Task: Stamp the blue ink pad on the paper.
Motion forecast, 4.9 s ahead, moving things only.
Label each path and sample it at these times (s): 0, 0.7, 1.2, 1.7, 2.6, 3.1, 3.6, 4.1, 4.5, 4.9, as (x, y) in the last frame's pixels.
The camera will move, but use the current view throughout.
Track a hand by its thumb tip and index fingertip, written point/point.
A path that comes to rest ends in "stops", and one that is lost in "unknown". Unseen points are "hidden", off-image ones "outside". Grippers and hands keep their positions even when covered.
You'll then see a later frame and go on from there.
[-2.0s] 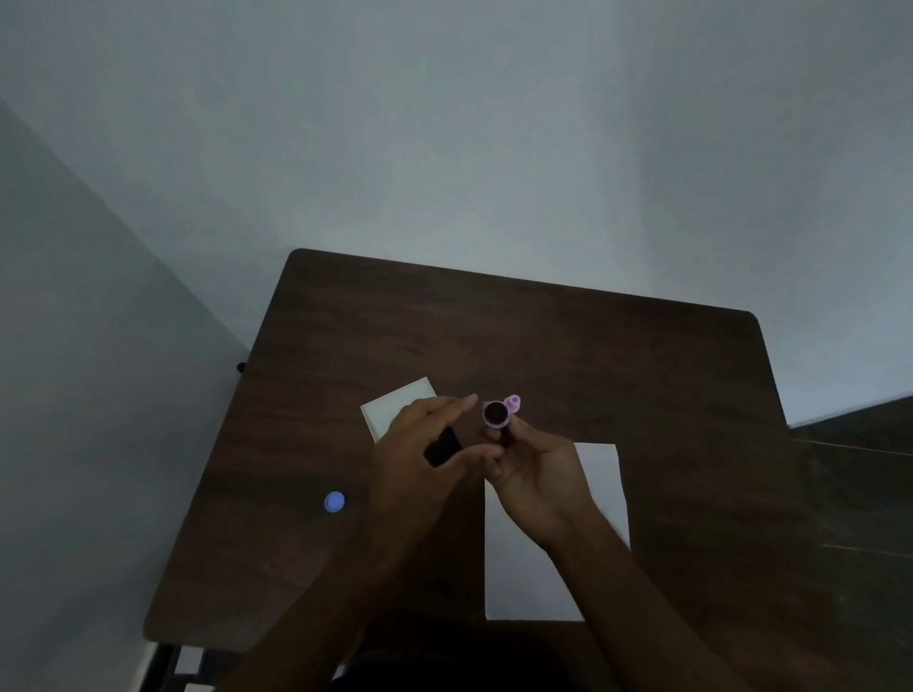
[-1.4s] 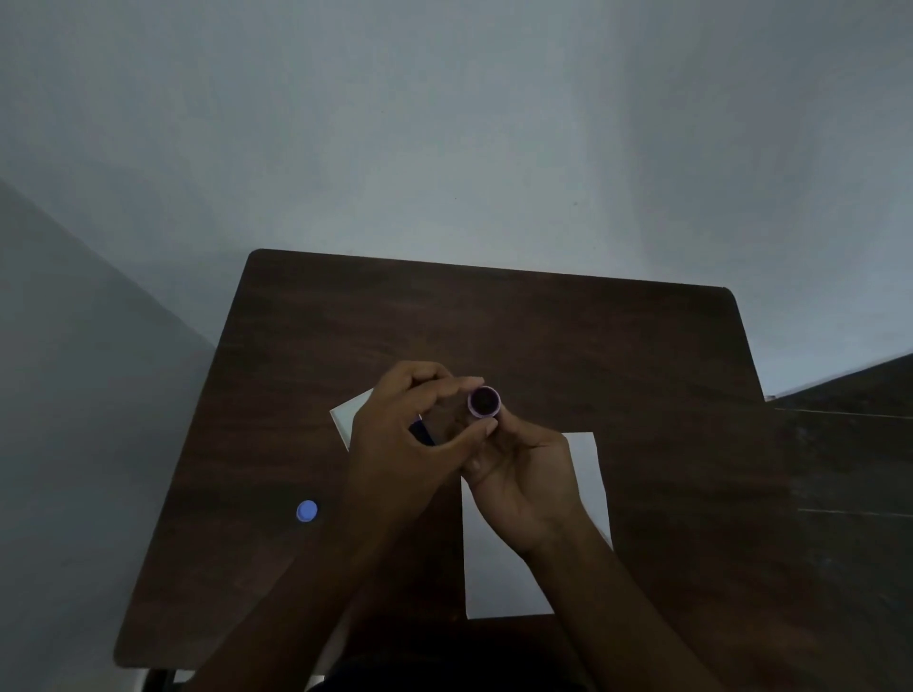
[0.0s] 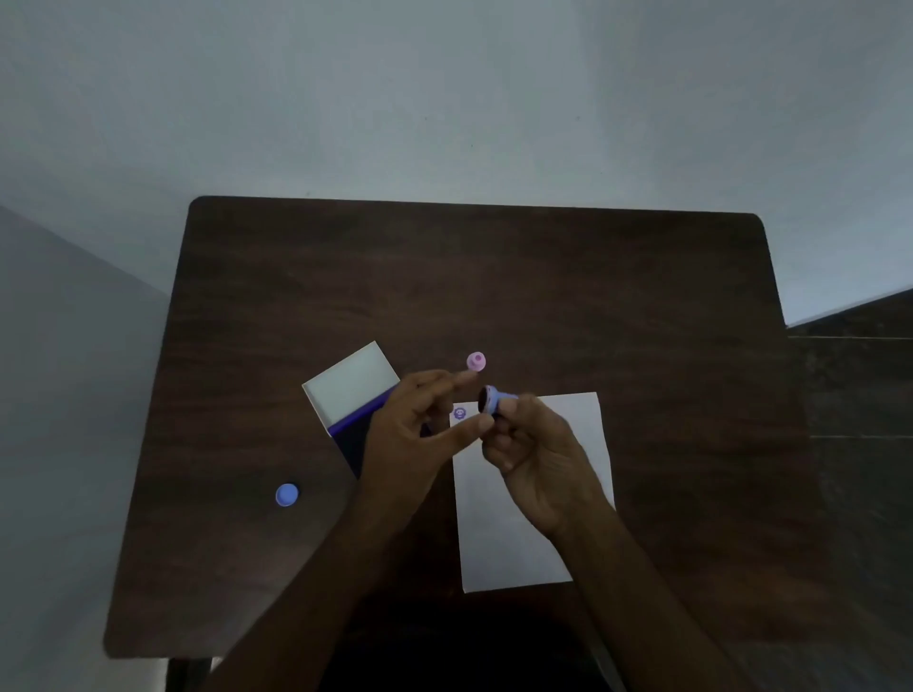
small blue stamp: (495, 401) (483, 417) (482, 415) (482, 410) hidden hidden hidden hidden (520, 432) (510, 459)
left hand: (481, 416)/(467, 377) (462, 431)/(438, 405) (461, 420)/(432, 406) (460, 423)/(433, 405) (465, 424)/(447, 409) (467, 431)/(451, 405) (463, 446)/(449, 415) (468, 448)/(452, 424) (482, 446)/(462, 402) (481, 436)/(452, 399)
right hand: (498, 404)/(489, 402) (466, 421)/(490, 420) (469, 424)/(486, 422) (461, 411)/(481, 412) (461, 409)/(473, 399) (459, 410)/(474, 397) (461, 409)/(473, 399) (463, 401)/(477, 394) (508, 434)/(522, 440) (508, 460)/(500, 459)

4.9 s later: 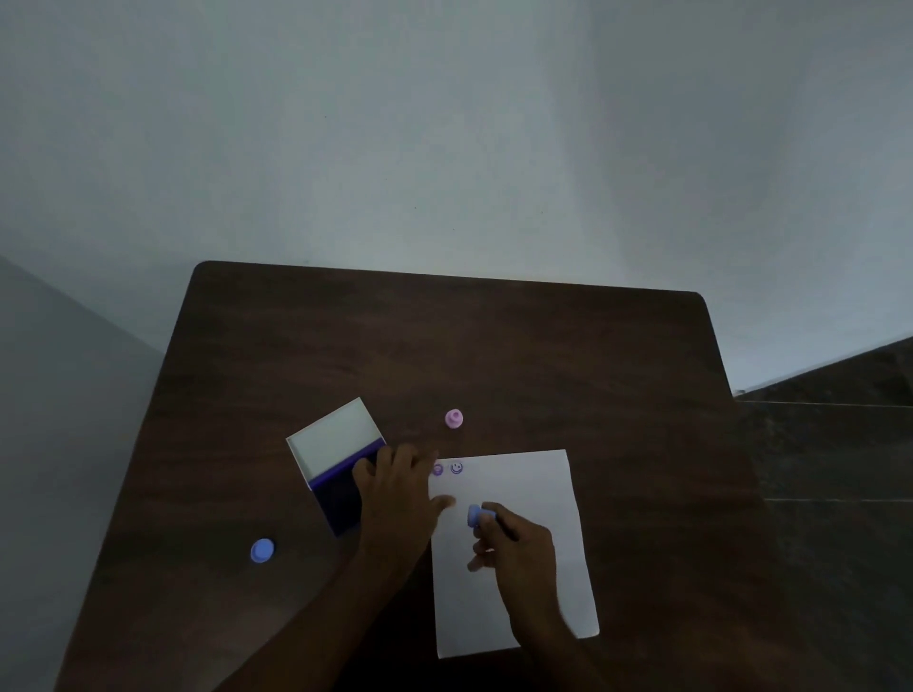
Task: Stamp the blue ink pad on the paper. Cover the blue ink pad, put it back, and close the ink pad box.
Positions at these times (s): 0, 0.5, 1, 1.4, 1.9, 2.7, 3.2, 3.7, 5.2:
small blue stamp: (481, 517) (414, 529) (352, 516) (337, 499) (332, 499) (314, 497) (314, 491) (306, 491) (474, 443)
blue stamp cap with yellow smiley: (262, 551) (262, 551) (253, 554) (261, 544) (276, 501) (294, 490) (308, 482) (306, 483) (467, 443)
left hand: (455, 494)/(427, 456) (366, 524)/(363, 501) (270, 562)/(242, 527) (270, 548)/(260, 530) (268, 525)/(263, 487) (301, 510)/(288, 470) (311, 502)/(301, 465) (294, 508)/(287, 474) (443, 457)/(433, 446)
right hand: (479, 517)/(472, 516) (428, 526)/(410, 520) (364, 523)/(351, 507) (343, 509)/(332, 494) (339, 505)/(326, 492) (325, 502)/(313, 487) (325, 496)/(314, 476) (321, 495)/(311, 473) (470, 444)/(480, 438)

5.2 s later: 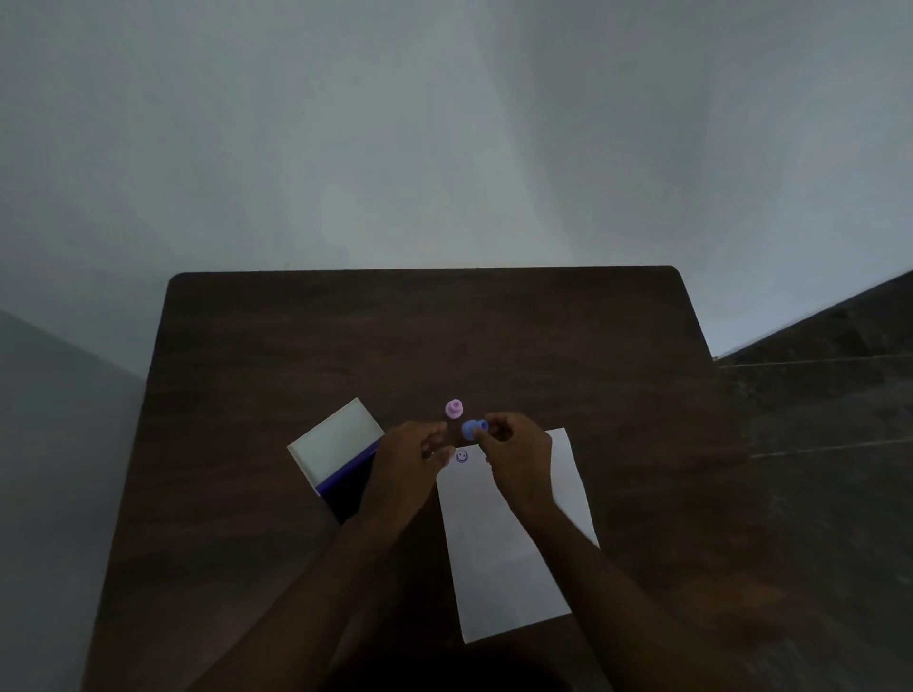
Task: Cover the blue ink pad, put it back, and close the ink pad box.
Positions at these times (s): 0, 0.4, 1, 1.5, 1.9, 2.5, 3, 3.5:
small blue stamp: (476, 428) (447, 423) (442, 421) stops
blue stamp cap with yellow smiley: (468, 429) (442, 425) (438, 423) hidden hidden hidden hidden hidden
ink pad box with white lid: (347, 462) (347, 462) (347, 462) (347, 462) (349, 464) (350, 475) (361, 489) (363, 491)
left hand: (447, 446)/(435, 436) (436, 443)/(432, 427) (416, 443)/(405, 421) (282, 475)/(278, 459) (279, 463)/(280, 452) (272, 486)/(281, 466) (303, 536)/(320, 512) (306, 525)/(321, 514)
right hand: (472, 430)/(481, 424) (445, 421)/(450, 421) (436, 427)/(444, 412) (385, 420)/(376, 418) (372, 417)/(365, 412) (384, 422)/(376, 416) (397, 444)/(399, 456) (400, 462)/(406, 462)

